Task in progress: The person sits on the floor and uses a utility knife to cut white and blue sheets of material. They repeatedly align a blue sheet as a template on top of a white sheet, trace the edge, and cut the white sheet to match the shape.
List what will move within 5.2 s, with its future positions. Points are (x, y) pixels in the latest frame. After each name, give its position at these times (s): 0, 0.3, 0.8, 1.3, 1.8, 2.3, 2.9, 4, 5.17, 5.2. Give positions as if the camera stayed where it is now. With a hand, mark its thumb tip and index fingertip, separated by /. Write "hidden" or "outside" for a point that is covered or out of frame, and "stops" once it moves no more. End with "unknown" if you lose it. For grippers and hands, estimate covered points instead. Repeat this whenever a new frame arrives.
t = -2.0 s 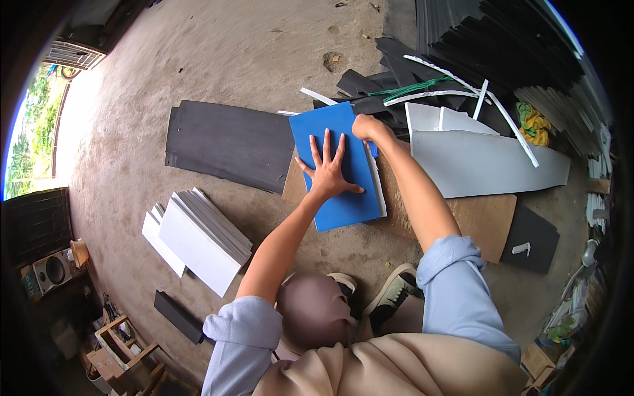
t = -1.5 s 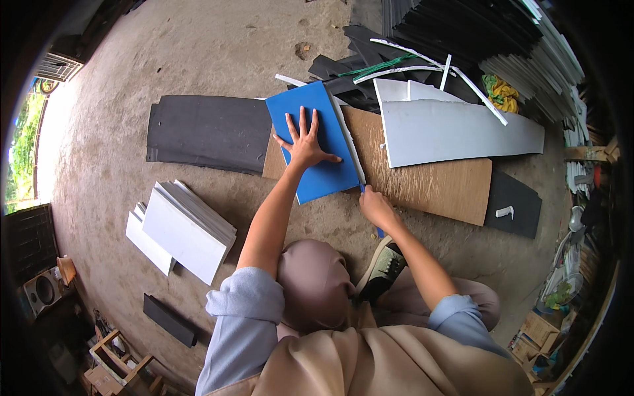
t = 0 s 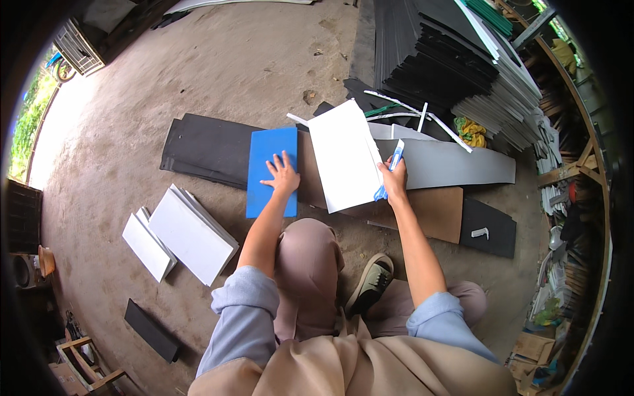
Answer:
blue utility knife: (391, 168) (404, 178) (407, 196) (405, 191) (395, 164) (389, 168) (382, 163) (376, 172) (364, 178) (363, 175)
white rectangular foam sheet: (346, 155) (348, 152) (349, 164) (347, 178) (350, 176) (350, 175) (346, 177) (345, 179) (346, 175) (346, 173)
left hand: (302, 173)/(284, 150) (299, 102)/(283, 89) (345, 118)/(340, 107) (362, 139)/(363, 125) (365, 143)/(373, 131) (368, 143)/(374, 134) (365, 147)/(369, 136) (366, 155)/(370, 145) (375, 162)/(372, 151) (374, 161)/(371, 150)
right hand: (378, 164)/(387, 162) (390, 170)/(400, 169) (410, 186)/(408, 184) (406, 192)/(400, 188) (394, 169)/(396, 175) (391, 170)/(389, 180) (383, 172)/(381, 183) (379, 182)/(378, 187) (363, 180)/(363, 190) (362, 179)/(362, 189)

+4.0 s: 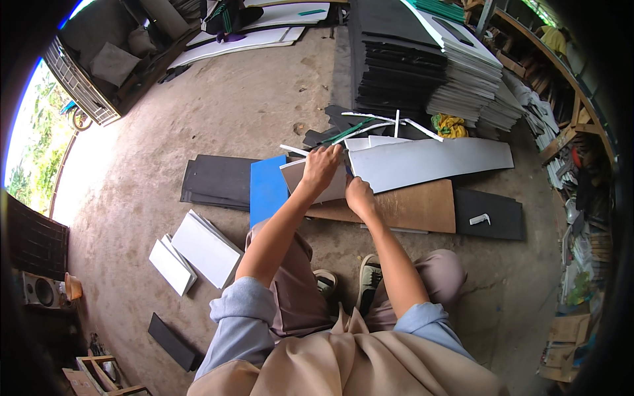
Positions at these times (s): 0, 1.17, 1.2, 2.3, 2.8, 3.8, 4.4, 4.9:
blue utility knife: (350, 174) (347, 184) (346, 182) (346, 213) (344, 218) (405, 143) (416, 127) (417, 138)
white rectangular foam sheet: (315, 179) (316, 179) (316, 177) (311, 175) (311, 179) (332, 165) (335, 158) (349, 159)
white foam strip: hidden hidden hidden hidden hidden hidden (365, 77) (352, 104)
left hand: (335, 160)/(337, 152) (346, 165)/(342, 157) (345, 165)/(341, 157) (342, 157)/(338, 153) (340, 157)/(337, 155) (299, 131)/(295, 132) (292, 126)/(291, 122) (309, 129)/(308, 128)
right hand: (353, 182)/(355, 187) (345, 185)/(349, 195) (345, 185)/(348, 195) (344, 214)/(350, 222) (343, 219)/(349, 226) (392, 161)/(402, 152) (397, 128)/(408, 130) (417, 133)/(417, 131)

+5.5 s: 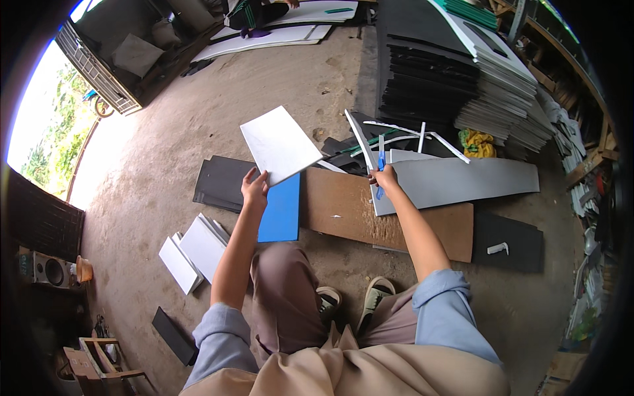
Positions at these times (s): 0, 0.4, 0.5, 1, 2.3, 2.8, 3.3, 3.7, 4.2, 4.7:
blue utility knife: (381, 166) (349, 184) (339, 192) (344, 191) (344, 191) (343, 190) (385, 181) (426, 205) (449, 188) (352, 190)
white rectangular foam sheet: (280, 146) (287, 181) (280, 184) (231, 211) (214, 251) stops
white foam strip: (361, 141) (344, 150) stops
long white foam sheet: (458, 181) (458, 181) (458, 181) (458, 181) (458, 181) (458, 181) (458, 181) (446, 181) (425, 188) (393, 200)
left hand: (265, 173)/(254, 168) (270, 213)/(261, 211) (267, 214)/(259, 212) (230, 254)/(222, 249) (289, 260)/(288, 250) (297, 226)/(296, 219) (328, 211)/(329, 205) (382, 202)/(375, 194) (336, 197)/(332, 192) (275, 235)/(255, 231)
right hand: (370, 170)/(376, 170) (344, 189)/(352, 184) (342, 196)/(348, 187) (264, 219)/(266, 208) (367, 220)/(367, 214) (362, 203)/(360, 196) (390, 198)/(391, 192) (428, 209)/(425, 212) (442, 195)/(439, 194) (350, 213)/(366, 201)

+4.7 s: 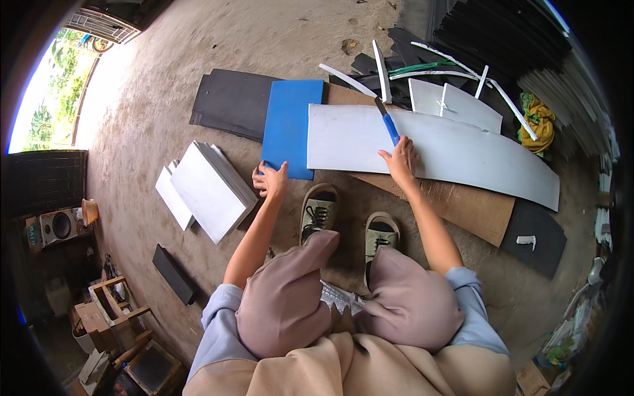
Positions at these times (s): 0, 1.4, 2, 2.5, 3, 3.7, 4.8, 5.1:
blue template board: (290, 129) (365, 136) stops
blue utility knife: (389, 125) (467, 159) (467, 159) (467, 159) (467, 159) (467, 159) (475, 152) (463, 151)
left hand: (284, 165)/(260, 159) (312, 134)/(311, 125) (316, 140)/(313, 128) (315, 142)/(312, 129) (312, 141)/(310, 129) (327, 163)/(321, 130) unknown
right hand: (381, 150)/(402, 138) (422, 146)/(430, 136) (425, 149)/(432, 139) (424, 151)/(430, 141) (419, 156)/(427, 140) (416, 154)/(425, 138) (463, 165)/(478, 160) (459, 159)/(448, 164)

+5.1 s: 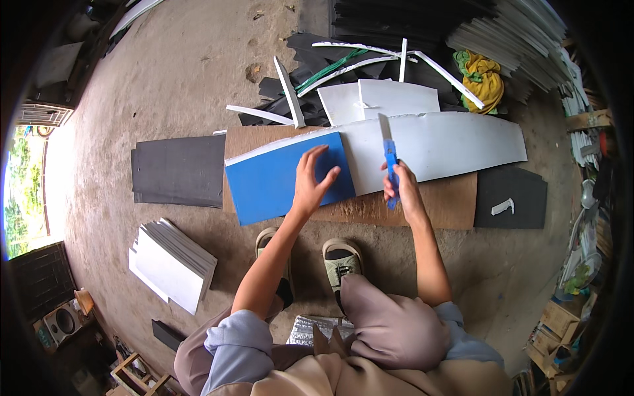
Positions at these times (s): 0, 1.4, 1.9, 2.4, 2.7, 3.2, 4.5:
blue utility knife: (390, 161) (352, 193) (347, 152) (345, 149) (358, 179) (364, 168) (364, 181)
left hand: (340, 172)/(328, 148) (339, 167)/(342, 170) (343, 192)/(334, 153) (343, 192)/(333, 152) (348, 191)/(338, 151) (346, 190)/(336, 150) (344, 189)/(332, 148)
right hand: (393, 164)/(383, 173) (351, 194)/(345, 191) (346, 144)/(354, 140) (341, 141)/(349, 137) (351, 158)/(357, 161) (355, 151)/(362, 152) (356, 163)/(363, 165)

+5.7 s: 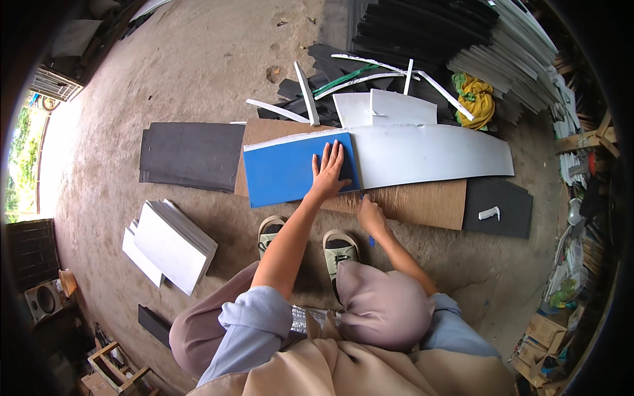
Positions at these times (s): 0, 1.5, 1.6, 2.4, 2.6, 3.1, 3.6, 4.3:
blue utility knife: (367, 218) (375, 172) (375, 169) (434, 172) (442, 171) (404, 143) (384, 168) (372, 186)
long white foam sheet: (383, 156) (374, 157) (372, 158) (412, 177) (419, 170) (387, 148) (382, 162) (390, 162)
left hand: (348, 184)/(341, 146) (335, 152)/(331, 126) (337, 152)/(332, 127) (378, 164)/(379, 139) (384, 158)/(387, 135) (342, 155)/(343, 138) (356, 168)/(348, 155) (357, 166)/(353, 155)
right hand: (360, 203)/(364, 203) (372, 160)/(368, 163) (373, 160)/(368, 163) (424, 181)/(428, 160) (433, 179)/(439, 157) (399, 149)/(407, 134) (382, 188)/(392, 174) (368, 201)/(383, 188)

